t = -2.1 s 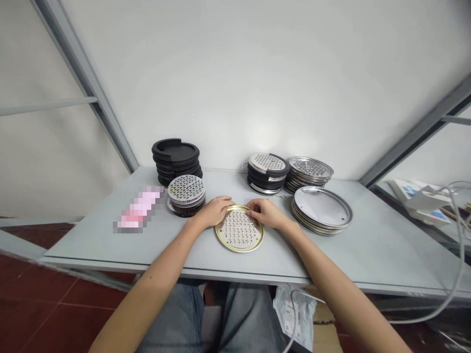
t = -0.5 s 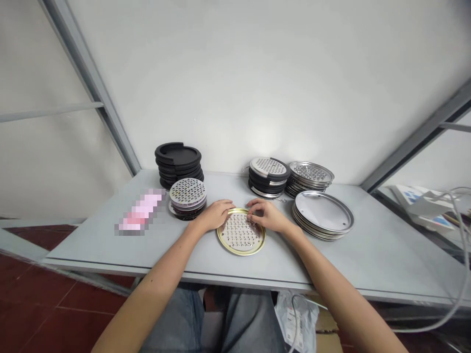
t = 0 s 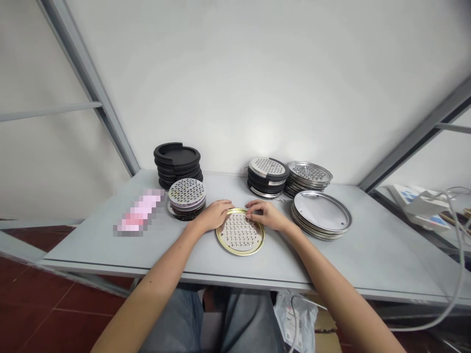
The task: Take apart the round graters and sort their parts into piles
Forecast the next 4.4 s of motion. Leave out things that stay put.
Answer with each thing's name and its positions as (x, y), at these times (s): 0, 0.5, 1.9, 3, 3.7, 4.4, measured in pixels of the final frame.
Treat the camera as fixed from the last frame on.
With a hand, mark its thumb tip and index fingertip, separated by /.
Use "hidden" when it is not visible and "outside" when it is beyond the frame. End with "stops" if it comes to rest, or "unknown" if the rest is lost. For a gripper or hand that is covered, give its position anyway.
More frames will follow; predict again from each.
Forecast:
perforated silver grater disc: (241, 231) (241, 232) (242, 231) (245, 229) (248, 232) (246, 221)
left hand: (226, 209)/(236, 208) (227, 210)/(236, 208) (228, 210)/(240, 209) (226, 208)/(235, 211) (247, 259)/(253, 208) (243, 244)/(248, 209)
right hand: (247, 216)/(247, 217) (248, 215)/(247, 218) (249, 214)/(250, 217) (253, 214)/(256, 218) (256, 218)/(255, 219) (258, 213)/(257, 216)

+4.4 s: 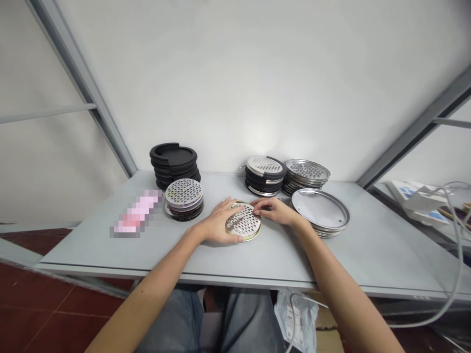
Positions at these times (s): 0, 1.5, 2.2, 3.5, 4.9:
perforated silver grater disc: (244, 221) (242, 215) (243, 210) stops
round gold metal lid: (238, 223) (239, 217) (232, 210) stops
left hand: (241, 243)/(245, 208) (244, 238)/(239, 202) (239, 229)/(233, 199) stops
right hand: (255, 212)/(254, 215) (255, 209)/(255, 211) (258, 201)/(257, 201) (285, 181)/(289, 194) (280, 183)/(283, 192)

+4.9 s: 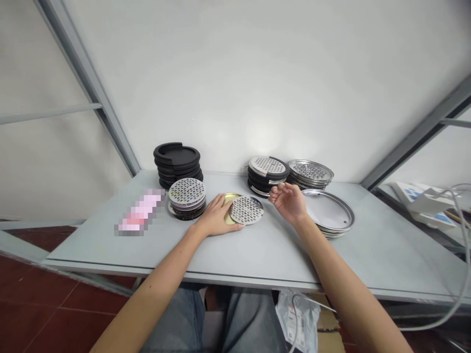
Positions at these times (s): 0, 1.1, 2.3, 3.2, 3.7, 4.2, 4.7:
perforated silver grater disc: (247, 210) (247, 210) (247, 210) (247, 211) (247, 209) (250, 200) (244, 205)
left hand: (242, 229)/(236, 200) (242, 229)/(236, 201) (242, 229)/(237, 202) (242, 229)/(237, 201) (242, 229)/(238, 201) (243, 230)/(237, 193) (246, 231)/(236, 187)
right hand: (284, 183)/(287, 192) (273, 191)/(280, 192) (287, 179)/(290, 195) (261, 198)/(260, 197) (259, 197)/(259, 192) (267, 192)/(269, 185) (259, 196)/(262, 190)

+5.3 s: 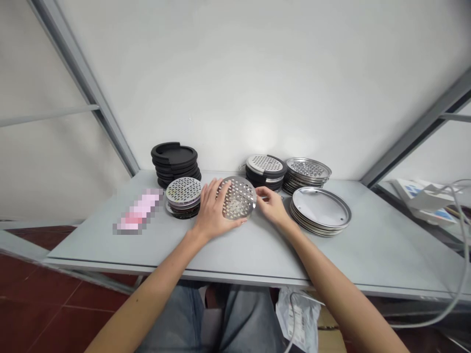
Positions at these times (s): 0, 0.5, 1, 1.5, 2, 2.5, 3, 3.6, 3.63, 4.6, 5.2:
perforated silver grater disc: (236, 198) (186, 185) stops
left hand: (244, 220)/(230, 183) (201, 192)/(179, 168) (200, 194)/(177, 173) (201, 193)/(182, 176) (226, 204)/(229, 189) (236, 204)/(239, 198) (234, 204)/(234, 197) (234, 207)/(234, 199) (234, 206)/(235, 199) (249, 211)/(253, 204) (246, 210)/(251, 206)
right hand: (254, 195)/(252, 193) (244, 212)/(241, 200) (244, 214)/(241, 204) (244, 213)/(241, 203) (257, 189)/(259, 196) (266, 187)/(273, 198) (270, 188)/(277, 197) (272, 188)/(278, 197) (270, 188)/(277, 197) (251, 203)/(258, 212) (247, 204)/(254, 212)

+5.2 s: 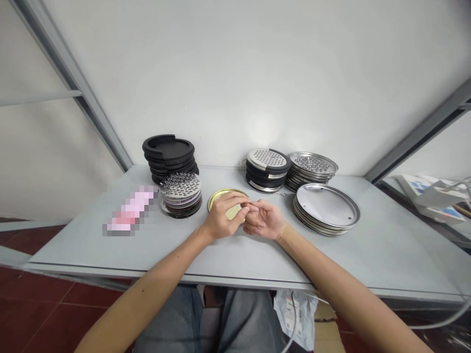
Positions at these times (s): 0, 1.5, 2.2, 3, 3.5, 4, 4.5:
round gold metal lid: (228, 205) (237, 208) (243, 211) (297, 192) (334, 199) (327, 203) (328, 201)
left hand: (249, 210)/(254, 206) (244, 233)/(238, 190) (242, 240)/(249, 199) (244, 220)/(236, 184) (234, 205)/(235, 205) (233, 209)/(235, 208) (233, 209)/(235, 203)
right hand: (249, 203)/(256, 211) (246, 201)/(245, 189) (256, 193)/(255, 185) (334, 175)/(331, 169) (363, 186)/(361, 181) (346, 189)/(341, 184) (306, 204)/(313, 191)

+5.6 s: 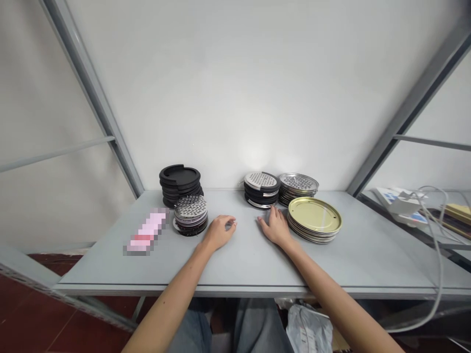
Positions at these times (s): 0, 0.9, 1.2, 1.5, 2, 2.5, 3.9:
round grater with black rim: (261, 181) (261, 181) (261, 181) (261, 181) (261, 181) (261, 182) (241, 214)
left hand: (235, 223)/(237, 221) (233, 224)/(236, 223) (233, 224)/(236, 223) (233, 224)/(236, 224) (233, 224)/(237, 224) (233, 224)/(236, 224) (236, 221)/(237, 210)
right hand: (260, 217)/(271, 206) (262, 218)/(270, 207) (261, 218)/(272, 206) (262, 217)/(271, 206) (263, 214)/(262, 209) (258, 196)/(261, 182) (252, 220)/(250, 208)

